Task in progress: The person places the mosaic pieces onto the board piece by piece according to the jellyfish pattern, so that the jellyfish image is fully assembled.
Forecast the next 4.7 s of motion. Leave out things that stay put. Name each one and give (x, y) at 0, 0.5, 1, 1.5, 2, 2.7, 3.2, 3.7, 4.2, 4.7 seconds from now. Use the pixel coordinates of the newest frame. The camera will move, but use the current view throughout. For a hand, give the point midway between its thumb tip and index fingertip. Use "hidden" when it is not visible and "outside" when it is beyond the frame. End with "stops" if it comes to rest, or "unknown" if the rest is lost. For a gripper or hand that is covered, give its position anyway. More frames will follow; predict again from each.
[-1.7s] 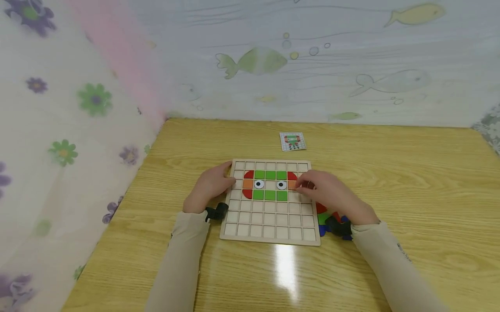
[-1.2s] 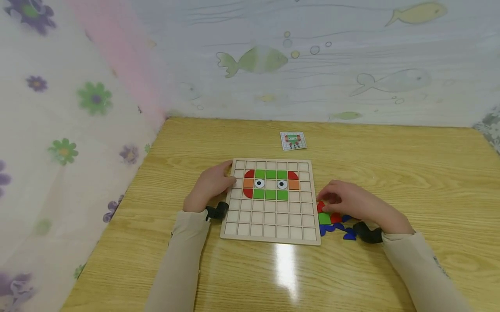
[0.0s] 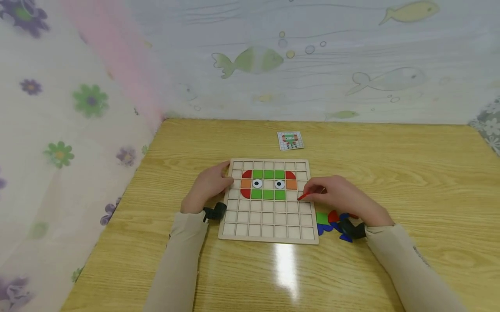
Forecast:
red quarter-circle tile: (303, 197) (295, 195) stops
green square tile: (322, 218) (322, 218) (322, 218) (322, 218) (322, 218) (322, 218) (321, 217) (322, 212) (320, 203) (297, 198)
right hand: (303, 197) (293, 195) (289, 195) (290, 193) (297, 188) (314, 205) (316, 217) (317, 214) (316, 202) (292, 195)

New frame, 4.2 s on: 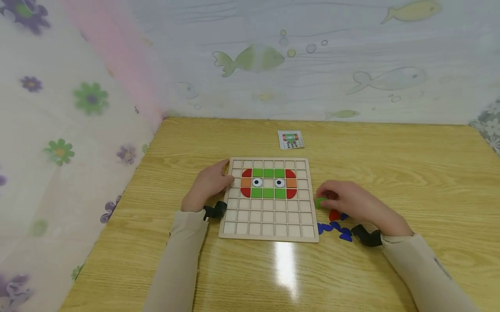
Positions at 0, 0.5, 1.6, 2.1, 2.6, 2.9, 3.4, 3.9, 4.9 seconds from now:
green square tile: (320, 202) (297, 197) (267, 204) stops
red quarter-circle tile: (334, 215) (334, 215) (334, 215) (334, 215) (334, 215) (334, 215) (334, 215) (334, 215) (313, 194)
right hand: (315, 201) (292, 194) (265, 202) (266, 202) (279, 194) (293, 197) (317, 207) (330, 214) (305, 199)

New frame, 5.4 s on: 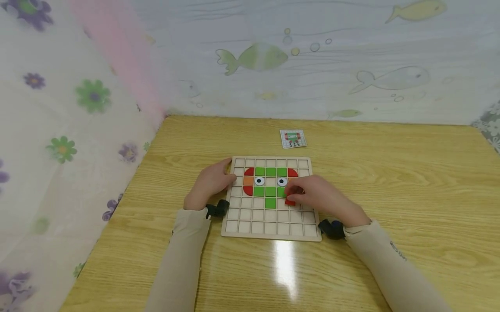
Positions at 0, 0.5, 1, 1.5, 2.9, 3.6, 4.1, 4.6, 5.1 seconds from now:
red quarter-circle tile: (355, 211) (355, 211) (355, 211) hidden (353, 209) (351, 205) (337, 190) (303, 193) (272, 193)
right hand: (285, 198) (278, 199) (277, 200) (297, 196) (349, 209) (348, 207) (330, 194) (299, 192) (271, 193)

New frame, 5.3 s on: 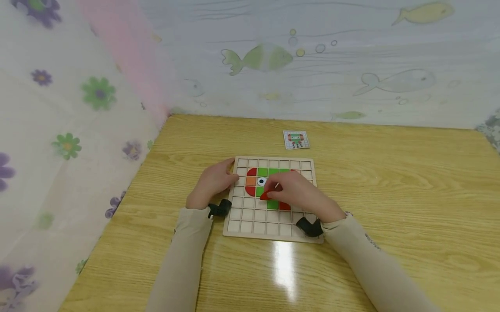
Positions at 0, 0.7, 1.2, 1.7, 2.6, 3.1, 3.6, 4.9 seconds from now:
blue semicircle tile: (350, 239) (350, 239) (350, 239) (350, 239) (350, 239) (351, 236) hidden (301, 214)
right hand: (264, 194) (259, 202) (277, 192) (302, 196) (336, 225) (343, 232) (342, 229) (295, 211)

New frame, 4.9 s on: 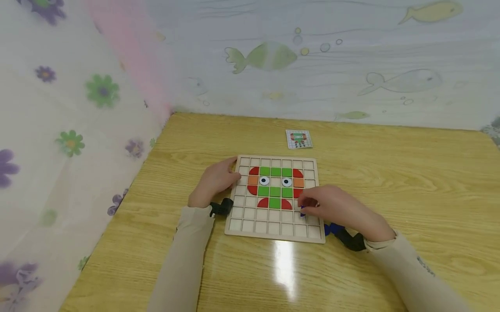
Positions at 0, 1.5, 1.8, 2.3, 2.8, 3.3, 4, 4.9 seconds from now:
blue semicircle tile: (303, 214) (261, 214) stops
blue semicircle tile: (348, 214) (348, 214) (348, 214) (347, 213) (347, 212) (347, 212) (335, 202) (287, 214)
right hand: (298, 211) (257, 214) (258, 214) (285, 204) (318, 208) (341, 214) (329, 205) (282, 211)

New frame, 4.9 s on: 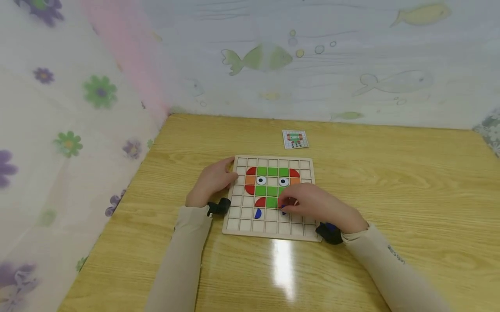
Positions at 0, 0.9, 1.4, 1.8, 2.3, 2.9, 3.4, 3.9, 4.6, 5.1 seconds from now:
blue semicircle tile: (284, 212) (257, 228) stops
right hand: (279, 210) (253, 223) (252, 223) (255, 221) (254, 227) (253, 228) (270, 213) (301, 206) (326, 225) (328, 220)

